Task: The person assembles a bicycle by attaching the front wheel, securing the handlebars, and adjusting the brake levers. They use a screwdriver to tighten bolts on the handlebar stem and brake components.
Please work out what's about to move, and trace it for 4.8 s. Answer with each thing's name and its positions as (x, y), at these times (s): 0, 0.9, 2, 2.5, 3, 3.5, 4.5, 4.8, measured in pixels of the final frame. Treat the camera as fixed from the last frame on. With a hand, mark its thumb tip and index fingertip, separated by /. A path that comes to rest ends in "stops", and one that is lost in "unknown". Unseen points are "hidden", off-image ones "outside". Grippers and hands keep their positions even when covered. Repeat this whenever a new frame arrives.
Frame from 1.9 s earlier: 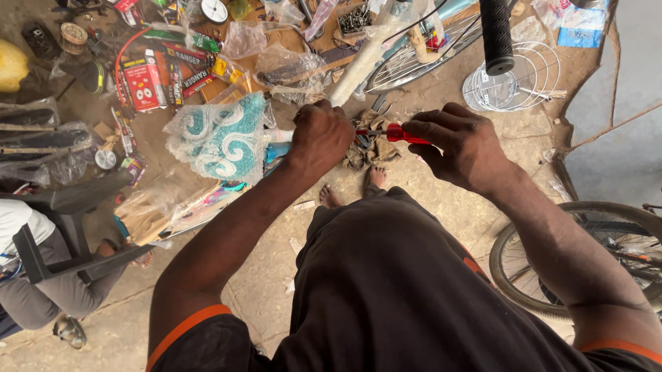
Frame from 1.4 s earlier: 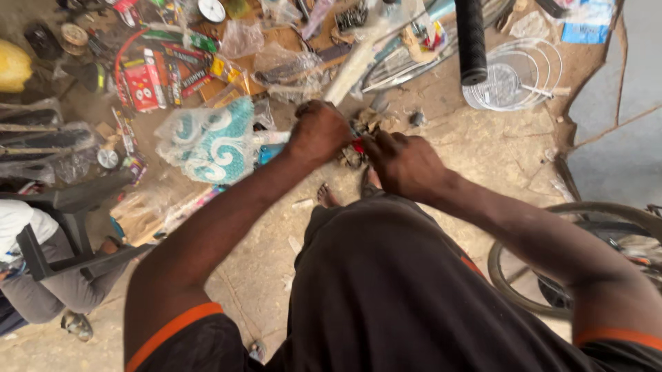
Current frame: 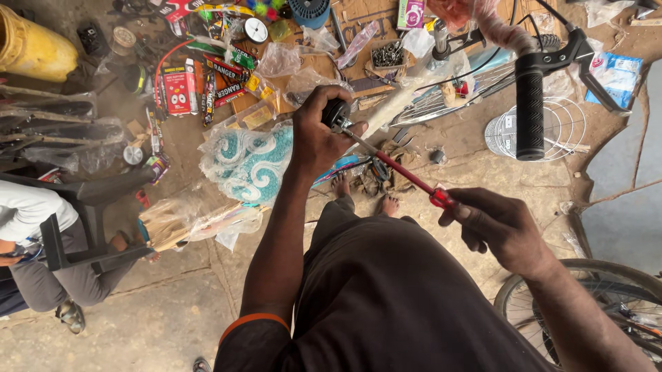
red-handled screwdriver: (422, 186) (425, 190) (427, 176) (409, 195) (418, 206) (431, 201) (441, 210) (443, 214)
black bicycle bell: (336, 114) (343, 125) (372, 139) (317, 119) (328, 135) (339, 136) (363, 132) (365, 132)
left hand: (363, 127)/(346, 101) (362, 138)/(354, 111) (383, 153)/(384, 121) (306, 116)/(307, 106) (346, 144)/(332, 107) (359, 142)/(344, 107) (378, 138)/(371, 104) (382, 139)/(372, 105)
right hand: (461, 210)/(448, 195) (466, 210)/(457, 196) (427, 187)/(439, 183) (408, 232)/(412, 198) (439, 252)/(441, 213) (447, 238)/(448, 213) (478, 227)/(455, 231) (480, 225)/(454, 233)

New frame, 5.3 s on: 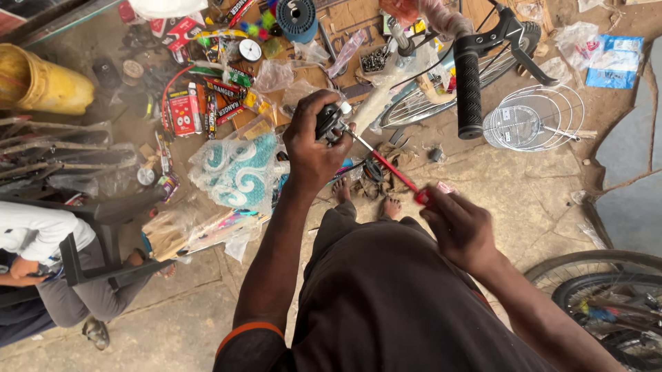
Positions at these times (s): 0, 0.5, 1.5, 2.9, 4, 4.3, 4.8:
red-handled screwdriver: (411, 186) (406, 179) (396, 176) (489, 173) (599, 65) outside (442, 92)
black bicycle bell: (330, 122) (340, 128) (407, 105) (486, 137) (566, 38) (631, 1) (423, 87)
light blue bicycle with wrapped frame: (372, 105) (372, 105) (372, 105) (388, 130) (415, 85) (416, 79) (386, 71)
left hand: (350, 123)/(333, 92) (353, 126)/(341, 94) (378, 121)/(398, 74) (438, 122)/(444, 117) (507, 57)/(538, 35) (476, 28)/outside (408, 69)/(425, 73)
right hand: (433, 214)/(424, 197) (417, 198)/(417, 165) (390, 126)/(410, 95) (481, 145)/(487, 139) (573, 61)/(573, 12) outside (424, 89)/(429, 66)

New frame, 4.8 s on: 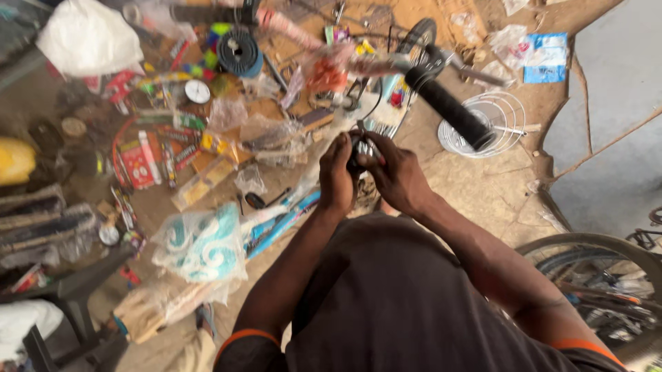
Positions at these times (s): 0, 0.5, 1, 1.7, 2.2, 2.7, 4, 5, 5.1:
red-handled screwdriver: (379, 159) (372, 163) (371, 175) (390, 170) (402, 172) (386, 199) (397, 174) (407, 176) (395, 187)
black bicycle bell: (361, 154) (336, 163) (329, 158) (341, 155) (362, 157) (366, 159) (358, 159) (362, 159) (350, 146)
left hand: (344, 139)/(362, 137) (321, 140)/(336, 150) (315, 131)/(325, 150) (326, 121)/(345, 135) (351, 124)/(356, 150) (355, 127)/(371, 142) (350, 126)/(352, 153) (355, 130)/(366, 148) (361, 134)/(363, 141)
right hand: (361, 160)/(363, 134) (348, 163)/(359, 160) (346, 161)/(348, 156) (361, 158)/(364, 155) (376, 157)/(378, 157) (383, 157)/(387, 161) (373, 157)/(375, 154) (398, 152)/(393, 146) (392, 155)/(388, 152)

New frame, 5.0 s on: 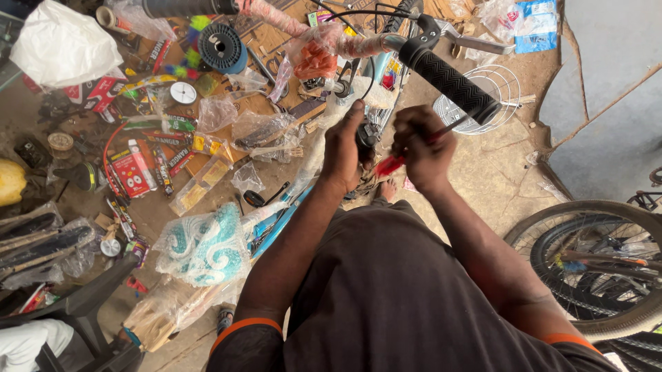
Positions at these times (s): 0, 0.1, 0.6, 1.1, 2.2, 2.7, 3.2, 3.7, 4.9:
red-handled screwdriver: (416, 148) (404, 161) (410, 143) (420, 150) (436, 150) (412, 142) (385, 141) (396, 135) (420, 120)
black bicycle bell: (366, 137) (354, 125) (372, 136) (387, 137) (400, 121) (386, 125) (367, 117) (362, 114) (394, 26)
light blue bicycle with wrapped frame: (319, 143) (319, 143) (319, 143) (319, 143) (319, 143) (319, 143) (319, 143) (319, 143) (371, 105)
left hand: (357, 108)/(369, 126) (364, 110)/(365, 119) (361, 103)/(359, 136) (379, 101)/(374, 132) (407, 103)/(395, 110) (410, 121)/(386, 103) (379, 107)/(365, 106) (379, 107)/(365, 95) (396, 49)/(408, 7)
right hand: (403, 125)/(398, 119) (397, 128)/(393, 126) (388, 132)/(391, 127) (404, 136)/(406, 135) (421, 117)/(418, 123) (409, 148)/(406, 135) (383, 146)/(385, 132) (381, 138)/(387, 128) (402, 92)/(391, 92)

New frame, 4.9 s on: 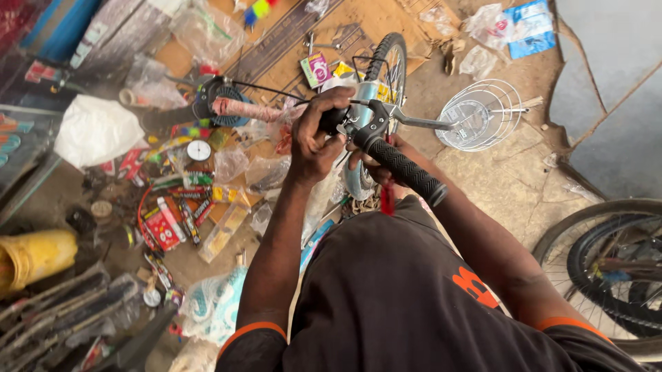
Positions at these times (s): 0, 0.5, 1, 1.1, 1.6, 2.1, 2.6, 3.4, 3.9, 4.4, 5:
red-handled screwdriver: (388, 181) (350, 202) (362, 164) (371, 172) (385, 169) (395, 131) (394, 129) (396, 136) (393, 125) stops
black bicycle bell: (335, 119) (346, 119) (350, 117) (347, 118) (348, 110) (351, 105) (355, 104) (354, 105) (350, 105) stops
light blue bicycle with wrapped frame: (329, 188) (329, 196) (334, 191) (336, 186) (340, 173) (346, 172) stops
left hand: (342, 136)/(343, 102) (353, 141)/(352, 98) (370, 136)/(354, 91) (368, 131)/(350, 89) (366, 126)/(348, 81) (370, 124)/(351, 77) (376, 125)/(356, 75) (375, 126)/(356, 74) (368, 127)/(353, 75) (378, 133)/(349, 75) (366, 121)/(347, 75)
right hand: (366, 158)/(357, 157) (357, 142)/(349, 150) (370, 119)/(366, 111) (372, 134)/(370, 126) (389, 143)/(384, 132) (366, 127)/(368, 120) (367, 116)/(371, 103) (374, 121)/(369, 108) (373, 118)/(369, 106) (378, 116)/(369, 104) (397, 120)/(364, 105)

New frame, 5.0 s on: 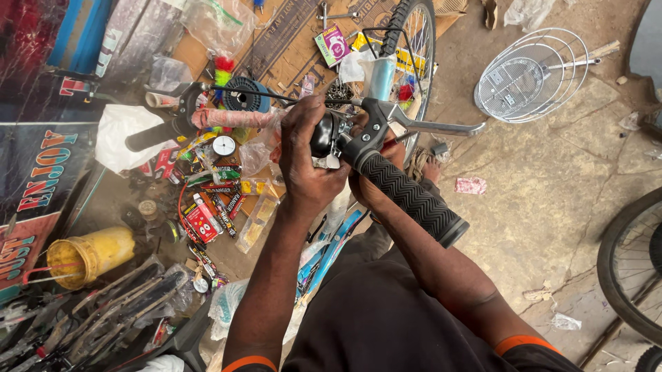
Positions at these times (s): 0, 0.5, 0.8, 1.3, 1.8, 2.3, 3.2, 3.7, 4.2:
red-handled screwdriver: (389, 145) (386, 145) (387, 136) (344, 171) (345, 174) (387, 135) (391, 141) stops
left hand: (355, 148)/(318, 106) (358, 145)/(318, 109) (365, 155)/(316, 106) (360, 144)/(319, 98) (356, 148)/(325, 104) (358, 145)/(322, 99) (368, 153)/(325, 100) (360, 146)/(326, 102) (358, 147)/(327, 103)
right hand: (394, 144)/(359, 122) (389, 143)/(356, 122) (358, 143)/(355, 113) (344, 137)/(347, 119) (349, 139)/(349, 122) (353, 137)/(354, 119) (363, 130)/(362, 112) (359, 120)/(366, 95) (357, 121)/(363, 97)

